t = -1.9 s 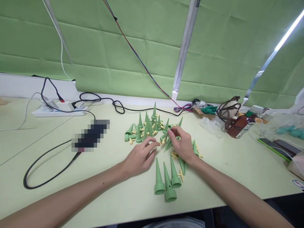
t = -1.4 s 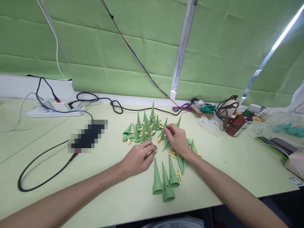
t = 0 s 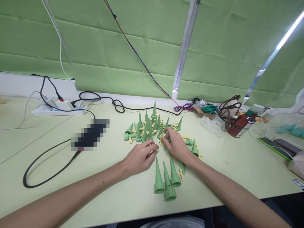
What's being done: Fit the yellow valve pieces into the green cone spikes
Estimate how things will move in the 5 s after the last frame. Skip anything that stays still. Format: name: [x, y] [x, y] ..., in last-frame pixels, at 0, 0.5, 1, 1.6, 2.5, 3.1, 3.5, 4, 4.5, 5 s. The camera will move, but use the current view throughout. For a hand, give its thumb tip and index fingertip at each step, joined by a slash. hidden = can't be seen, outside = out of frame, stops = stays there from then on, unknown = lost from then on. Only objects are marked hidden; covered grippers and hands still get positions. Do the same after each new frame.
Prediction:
green cone spike: [159, 180] [159, 180] [159, 180] [159, 180] [159, 180] [159, 181] [158, 178] [155, 163] [150, 149] [152, 145]
left hand: [156, 151]/[159, 152] [156, 151]/[159, 152] [156, 151]/[159, 153] [156, 152]/[159, 154] [160, 160]/[162, 159] [161, 163]/[154, 168] [160, 160]/[151, 167] [155, 148]/[157, 148] [149, 143]/[154, 141] [153, 142]/[153, 141]
right hand: [163, 138]/[162, 134] [162, 137]/[159, 138] [160, 139]/[156, 139] [160, 141]/[155, 138] [169, 134]/[165, 133] [169, 135]/[166, 135] [169, 141]/[168, 145] [173, 152]/[174, 153] stops

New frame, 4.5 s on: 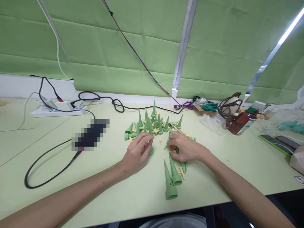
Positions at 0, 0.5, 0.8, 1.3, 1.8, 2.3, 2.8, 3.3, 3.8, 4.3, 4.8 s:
green cone spike: [151, 148] [152, 144] [152, 142] [151, 142] [152, 142] [150, 144] hidden hidden hidden hidden hidden
left hand: [150, 143]/[154, 140] [153, 141]/[154, 140] [154, 141]/[151, 143] [154, 140]/[151, 141] [154, 140]/[151, 140] [154, 146]/[153, 148] [156, 147]/[158, 146] stops
right hand: [174, 152]/[175, 153] [172, 152]/[173, 153] [172, 150]/[172, 153] [167, 143]/[167, 146] [166, 142]/[165, 144] [165, 141]/[164, 143] [163, 143]/[160, 144] [161, 144]/[159, 144] [160, 144]/[158, 145] [160, 144]/[161, 149] [158, 147]/[157, 148]

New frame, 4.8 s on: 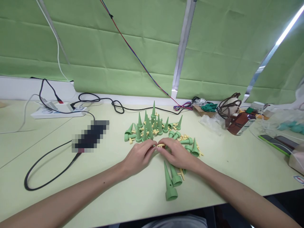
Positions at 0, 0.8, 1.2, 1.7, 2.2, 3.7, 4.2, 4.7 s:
left hand: [154, 148]/[157, 147] [154, 146]/[158, 146] [155, 147]/[157, 145] [152, 144]/[153, 139] [152, 143]/[151, 133] [154, 149]/[156, 146] stops
right hand: [157, 148]/[157, 149] [161, 144]/[159, 147] [162, 143]/[161, 147] [163, 141]/[163, 145] [162, 142]/[162, 147] [160, 146]/[159, 150] stops

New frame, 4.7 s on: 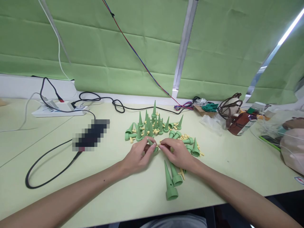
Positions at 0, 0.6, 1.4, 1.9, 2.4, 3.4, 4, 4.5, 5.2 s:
green cone spike: [153, 146] [153, 145] [154, 146] [155, 150] [154, 150] [154, 152] [154, 152] [155, 150] [157, 146]
left hand: [153, 146]/[155, 145] [154, 144]/[155, 144] [155, 150]/[158, 146] [156, 152]/[161, 152] [155, 150]/[162, 148] [154, 151]/[162, 150] [154, 152]/[162, 151] [155, 152]/[161, 147] [152, 143]/[149, 154]
right hand: [161, 145]/[161, 149] [161, 145]/[160, 149] [161, 145]/[162, 151] [162, 145]/[163, 152] [161, 144]/[162, 150] [161, 143]/[164, 151] [161, 144]/[163, 152] [162, 142]/[164, 150] [165, 140]/[164, 147]

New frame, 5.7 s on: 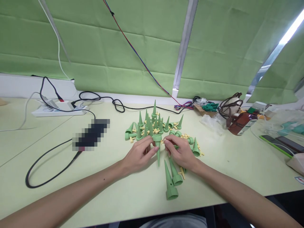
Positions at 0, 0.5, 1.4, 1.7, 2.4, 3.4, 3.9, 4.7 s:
left hand: [156, 147]/[154, 152] [156, 148]/[152, 153] [153, 147]/[158, 144] [153, 147]/[153, 149] [152, 143]/[152, 154] [152, 144]/[148, 157] [156, 148]/[151, 154] [158, 150]/[152, 154]

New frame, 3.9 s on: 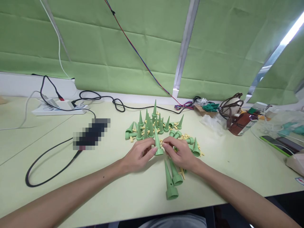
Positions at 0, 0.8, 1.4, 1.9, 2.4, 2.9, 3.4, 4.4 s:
left hand: [156, 147]/[151, 154] [158, 150]/[152, 154] [158, 150]/[158, 149] [158, 150]/[157, 150] [158, 150]/[158, 149] [158, 149]/[158, 150] [158, 149]/[158, 149] [157, 149]/[155, 151]

